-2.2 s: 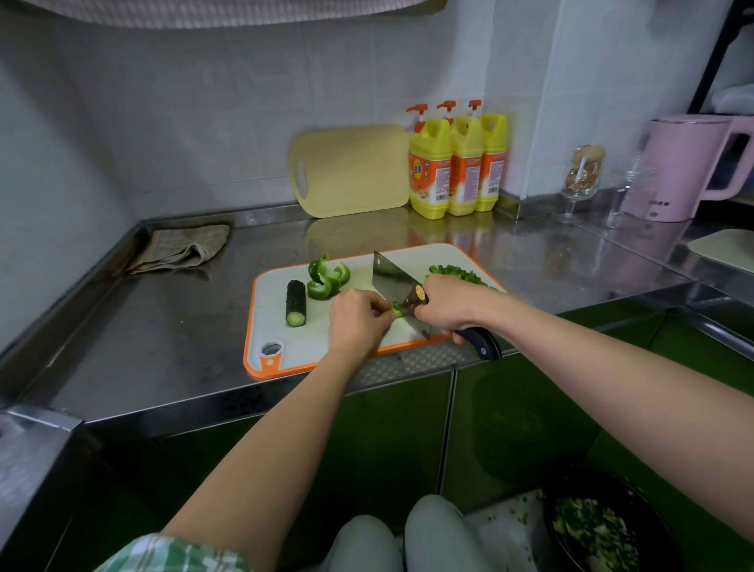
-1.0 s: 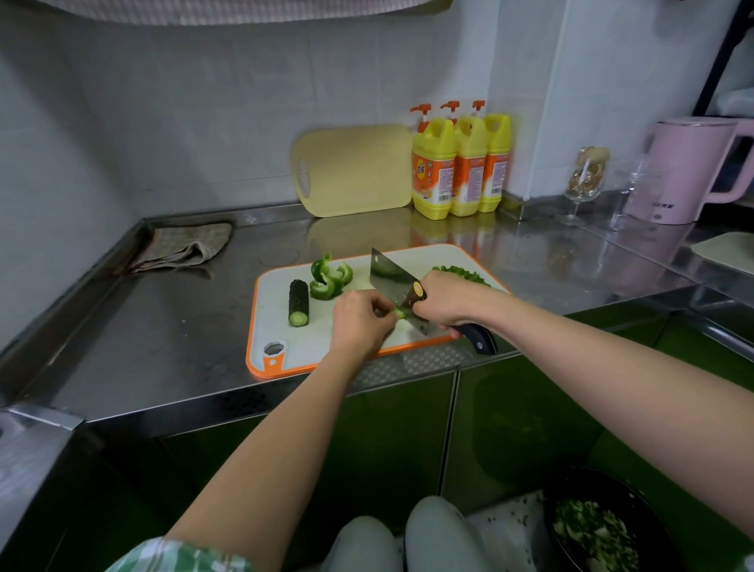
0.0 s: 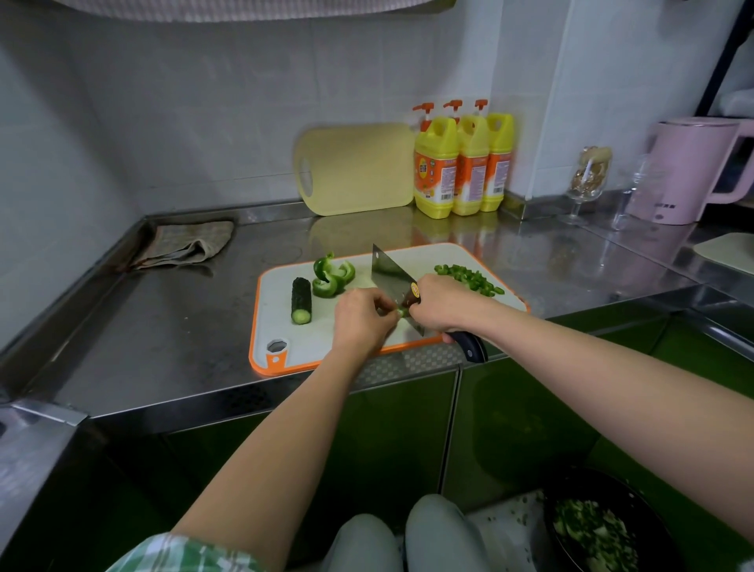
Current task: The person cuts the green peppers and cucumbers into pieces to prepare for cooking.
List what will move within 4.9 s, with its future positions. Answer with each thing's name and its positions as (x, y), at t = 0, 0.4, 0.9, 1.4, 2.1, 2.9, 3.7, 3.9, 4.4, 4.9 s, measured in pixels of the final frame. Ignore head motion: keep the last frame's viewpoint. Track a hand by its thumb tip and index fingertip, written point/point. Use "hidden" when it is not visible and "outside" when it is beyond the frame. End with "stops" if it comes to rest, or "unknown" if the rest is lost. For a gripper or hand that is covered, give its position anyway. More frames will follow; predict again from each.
cleaver with black handle: (401, 284) (410, 276) (409, 286) (399, 279) (441, 257) (430, 274) (420, 281) (422, 284) (423, 269) (415, 279)
left hand: (397, 311)/(394, 307) (400, 311)/(392, 306) (399, 312)/(384, 298) (400, 313)/(390, 296) (394, 311)/(414, 285) (402, 309)/(404, 301) (377, 312)/(380, 302) (380, 299)/(380, 296) (402, 307)/(398, 297) (403, 308)/(401, 307)
right hand: (423, 305)/(426, 312) (428, 293)/(433, 301) (428, 304)/(432, 312) (416, 297)/(417, 305) (454, 280)/(453, 287) (447, 293)/(451, 300) (441, 298)/(449, 305) (444, 300)/(449, 308) (444, 287)/(447, 294) (440, 293)/(442, 302)

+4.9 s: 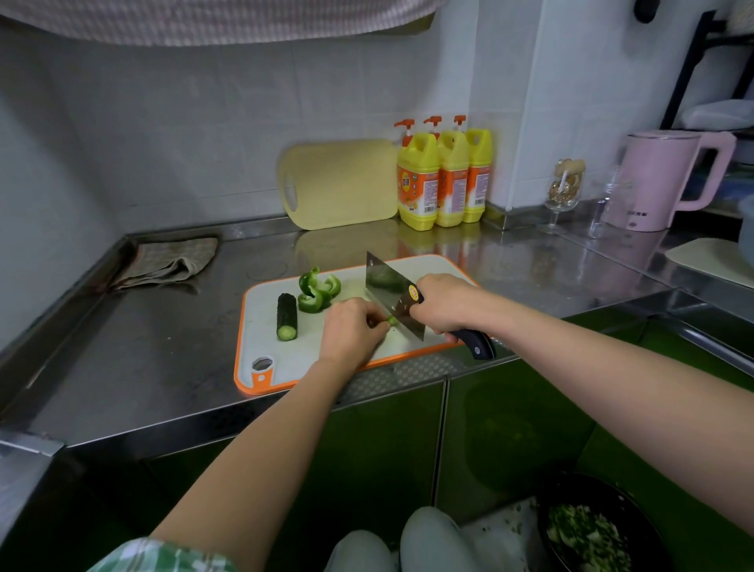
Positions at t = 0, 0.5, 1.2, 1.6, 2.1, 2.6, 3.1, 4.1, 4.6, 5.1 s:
cleaver with black handle: (399, 292) (395, 296) (397, 296) (398, 282) (394, 300) (394, 292) (391, 294) (404, 290) (415, 298) (424, 292)
left hand: (389, 321)/(387, 321) (388, 321)/(387, 321) (387, 321)/(386, 321) (387, 322)/(382, 314) (381, 326)/(379, 311) (376, 325)/(378, 305) (377, 327)/(380, 310) (384, 325)/(383, 312) (364, 316)/(369, 309) (332, 306)/(330, 295)
right hand: (424, 306)/(427, 314) (417, 312)/(420, 321) (423, 313)/(425, 324) (417, 300)/(419, 307) (416, 320)/(418, 324) (415, 310)/(419, 320) (407, 309)/(411, 317) (421, 307)/(422, 316) (439, 314)/(437, 327) (442, 308)/(440, 315)

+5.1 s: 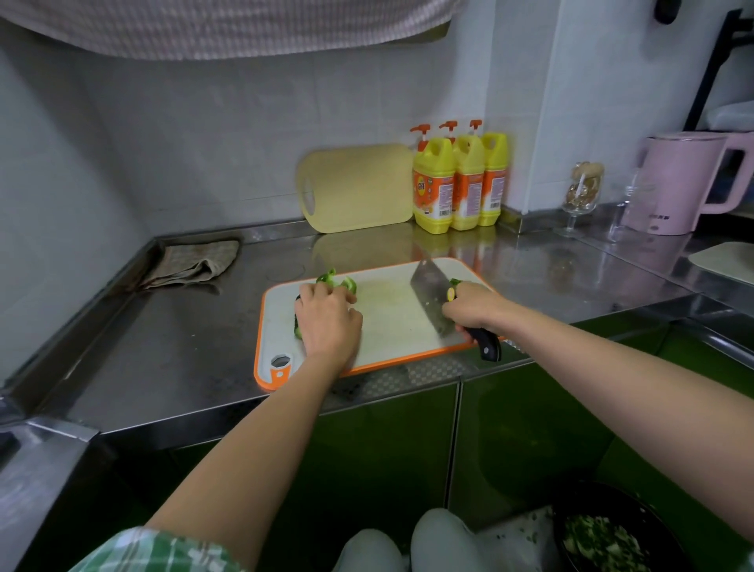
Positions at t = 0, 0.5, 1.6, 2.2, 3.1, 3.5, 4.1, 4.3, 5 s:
cleaver with black handle: (437, 294) (420, 280) (412, 290) (408, 302) (411, 296) (412, 304) (396, 301) stops
green pepper chunk: (341, 284) (341, 287) (376, 303) (378, 304) (377, 312) (379, 308) (367, 312) (369, 313) (363, 312)
left hand: (348, 306)/(345, 295) (326, 277)/(320, 269) (369, 289)/(363, 283) (371, 292)/(367, 284) (376, 303)/(354, 283) (387, 317)/(370, 291) (373, 326)/(360, 303) stops
right hand: (455, 309)/(453, 317) (437, 301)/(434, 308) (433, 302)/(431, 311) (433, 309)/(434, 324) (431, 313)/(429, 321) (429, 316)/(430, 326) (416, 315)/(419, 325) (413, 314)/(419, 324) (414, 312)/(413, 318)

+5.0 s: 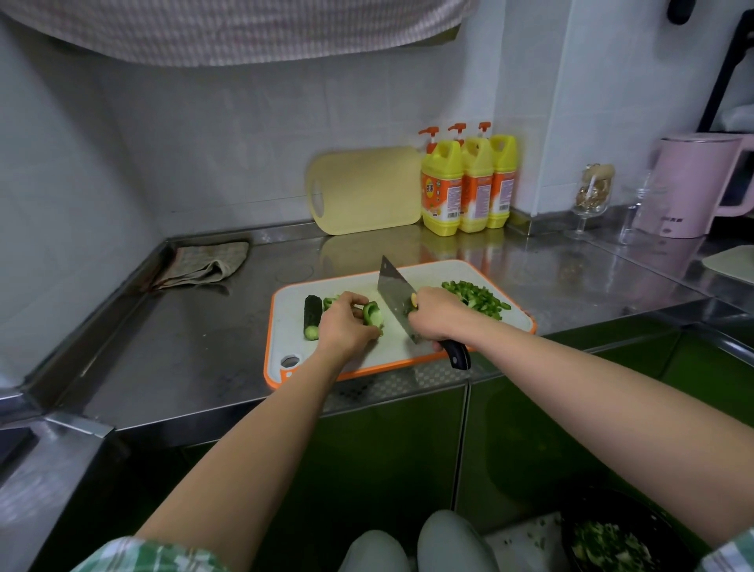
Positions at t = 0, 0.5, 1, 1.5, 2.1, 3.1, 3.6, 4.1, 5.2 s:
green pepper chunk: (371, 314) (375, 315) (381, 323) stops
left hand: (379, 330)/(367, 304) (366, 318)/(366, 311) (375, 313)/(371, 330) (374, 313)/(373, 328) (373, 317)/(373, 326) (374, 317)/(371, 326) (369, 322)/(370, 335) (365, 307)/(364, 326) (377, 312)/(377, 318)
right hand: (422, 314)/(422, 320) (422, 310)/(422, 319) (422, 315)/(423, 324) (418, 312)/(422, 319) (422, 316)/(426, 324) (424, 327)/(425, 336) (408, 322)/(411, 327) (423, 312)/(426, 322) (425, 319)/(431, 326)

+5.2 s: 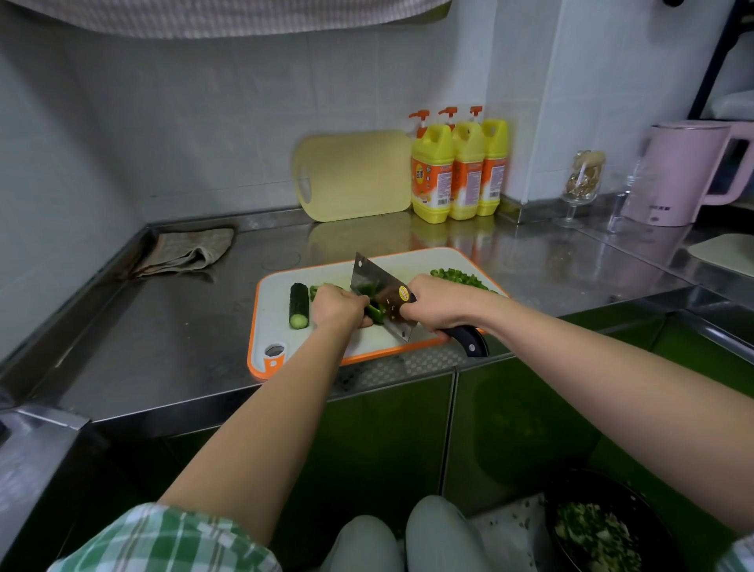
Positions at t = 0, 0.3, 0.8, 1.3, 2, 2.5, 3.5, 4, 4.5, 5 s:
cleaver with black handle: (388, 292) (385, 293) (385, 265) (414, 273) (414, 269) (393, 283) (427, 282) (428, 280) (432, 283) (415, 280)
green pepper chunk: (371, 311) (373, 312) (350, 312) (371, 297) (369, 301) (351, 305) (324, 306) stops
bunch of green pepper slices: hidden hidden (382, 307) (386, 305) (386, 305) (386, 305) (400, 296) (406, 303) (409, 303) (402, 306)
left hand: (364, 300)/(365, 306) (365, 301)/(366, 307) (339, 305)/(335, 311) (369, 295)/(373, 284) (364, 285)/(358, 281) (357, 304)/(341, 302) (397, 311)/(402, 275) (409, 303)/(399, 291) (402, 294)/(406, 283) (395, 305)/(396, 302)
right hand: (413, 307)/(418, 314) (404, 307)/(412, 315) (403, 282)/(404, 292) (431, 291)/(433, 296) (430, 289)/(431, 294) (417, 301)/(418, 309) (450, 295)/(448, 303) (447, 296)/(448, 308) (449, 298)/(449, 306) (434, 298)/(436, 306)

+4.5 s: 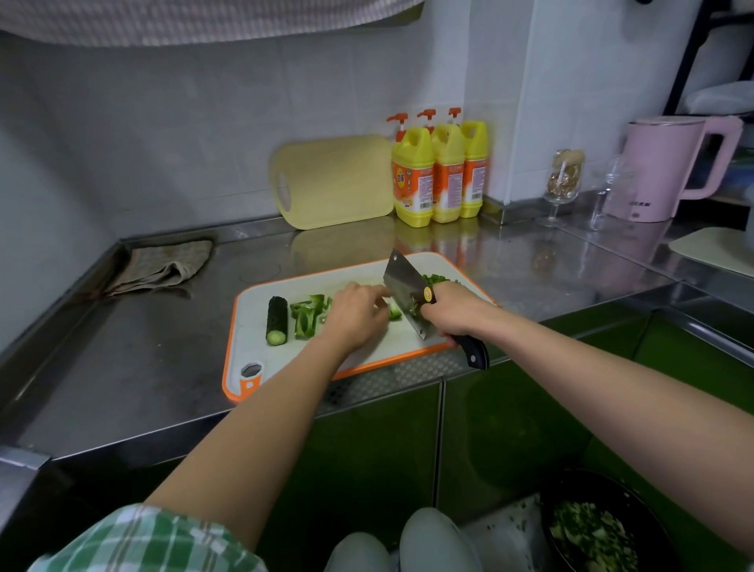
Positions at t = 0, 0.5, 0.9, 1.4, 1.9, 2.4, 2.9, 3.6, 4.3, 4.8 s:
cleaver with black handle: (413, 292) (395, 290) (393, 294) (390, 296) (383, 289) (382, 293) (384, 282) (380, 294) (404, 249) (407, 278)
bunch of green pepper slices: (392, 313) (385, 317) (384, 316) (384, 319) (380, 321) (380, 321) (376, 323) (378, 322) (382, 315) (386, 314)
left hand: (384, 305)/(388, 292) (377, 316)/(378, 312) (375, 315)/(367, 323) (374, 315)/(376, 321) (372, 315)/(372, 323) (373, 314)/(372, 321) (369, 317)/(370, 322) (367, 320)/(369, 326) (370, 314)/(374, 303) (383, 316)/(383, 306)
right hand: (432, 307)/(432, 316) (416, 307)/(418, 317) (413, 309)/(415, 318) (412, 311)/(419, 321) (403, 304)/(407, 312) (402, 309)/(411, 319) (404, 297)/(406, 305) (402, 309)/(408, 321) (415, 272)/(415, 280) (424, 295)/(425, 302)

